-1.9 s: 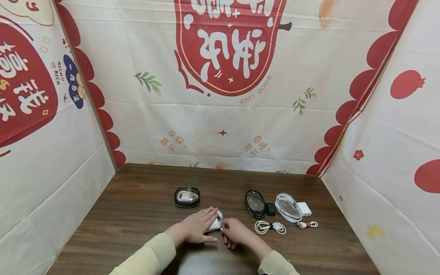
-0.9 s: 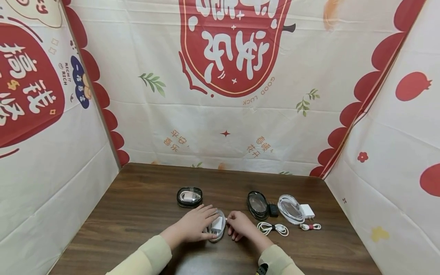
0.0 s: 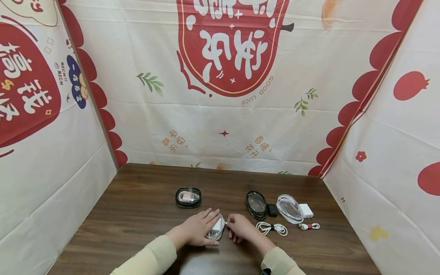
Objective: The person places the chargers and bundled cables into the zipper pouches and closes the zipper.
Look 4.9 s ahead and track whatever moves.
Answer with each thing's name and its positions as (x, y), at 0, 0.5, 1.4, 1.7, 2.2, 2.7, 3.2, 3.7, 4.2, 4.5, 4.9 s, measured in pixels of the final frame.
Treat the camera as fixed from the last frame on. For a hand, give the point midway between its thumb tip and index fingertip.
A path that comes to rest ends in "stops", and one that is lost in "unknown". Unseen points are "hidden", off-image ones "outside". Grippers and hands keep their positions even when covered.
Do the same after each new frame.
right hand: (234, 227) (231, 241) (235, 223) (236, 221) (237, 222) (240, 229) (237, 236) (240, 228) (238, 219) stops

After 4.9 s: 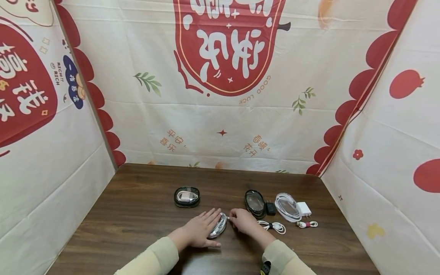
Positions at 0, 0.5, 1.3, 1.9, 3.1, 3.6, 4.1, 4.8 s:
white-rimmed clear zipper pouch: (218, 225) (218, 226) (218, 225) (219, 225) (216, 222) (221, 215) (223, 201) (222, 200)
left hand: (228, 230) (228, 230) (228, 230) (230, 227) (213, 212) (217, 211) (220, 209) (218, 207)
right hand: (237, 220) (239, 224) (235, 234) (234, 234) (228, 237) (236, 217) (239, 200) (248, 197)

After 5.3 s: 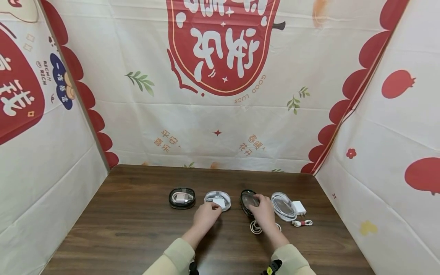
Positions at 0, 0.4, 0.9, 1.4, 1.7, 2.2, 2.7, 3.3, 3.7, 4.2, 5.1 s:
black-rimmed clear zipper pouch: (250, 202) (248, 202) (247, 200) (245, 201) (239, 209) (232, 221) (224, 230) (223, 229) (220, 227) stops
left hand: (227, 209) (233, 210) (236, 211) (234, 208) (232, 204) (227, 211) (220, 219) (216, 220) (217, 214) stops
right hand: (259, 200) (256, 202) (256, 200) (255, 201) (250, 208) (243, 219) (235, 228) (233, 226) (231, 224) (236, 223) (276, 221)

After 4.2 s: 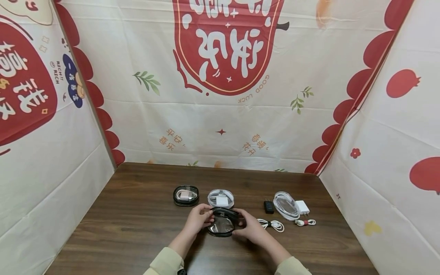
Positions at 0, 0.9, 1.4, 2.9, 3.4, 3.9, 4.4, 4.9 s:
bundled white cable with black tie: (269, 225) (268, 224) (269, 225) (244, 221) (233, 221) (230, 224) stops
right hand: (239, 221) (279, 219) (285, 225) (263, 219) (251, 218) (247, 219) stops

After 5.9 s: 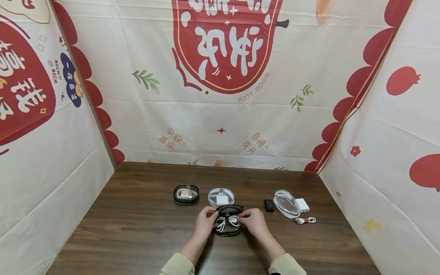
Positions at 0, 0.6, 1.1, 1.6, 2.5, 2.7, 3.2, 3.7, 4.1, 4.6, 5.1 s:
black charger: (269, 205) (269, 205) (269, 205) (270, 205) (266, 207) (261, 211) (254, 221) (237, 224) (232, 221) stops
right hand: (244, 219) (246, 225) (251, 217) (274, 204) (273, 209) (269, 212) (263, 223) (246, 225) (240, 222) stops

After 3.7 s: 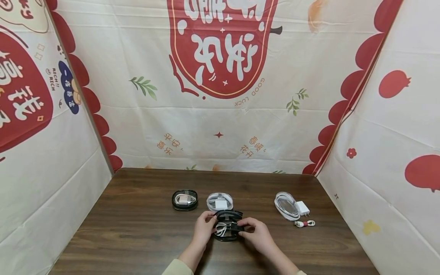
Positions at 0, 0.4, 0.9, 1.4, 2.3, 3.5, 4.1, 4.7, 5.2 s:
black-rimmed clear zipper pouch: (228, 225) (227, 225) (227, 225) (227, 226) (227, 228) (226, 229) (227, 231) (235, 232) (238, 234)
bundled white cable with black tie: (225, 228) (225, 228) (225, 228) (225, 228) (226, 233) (225, 233) (226, 232) (232, 233) (235, 235)
left hand: (223, 217) (224, 216) (225, 216) (225, 216) (222, 216) (222, 221) (225, 224) (231, 226) (232, 229)
right hand: (245, 229) (238, 226) (237, 227) (239, 226) (239, 224) (232, 233) (232, 237) (237, 238) (242, 242)

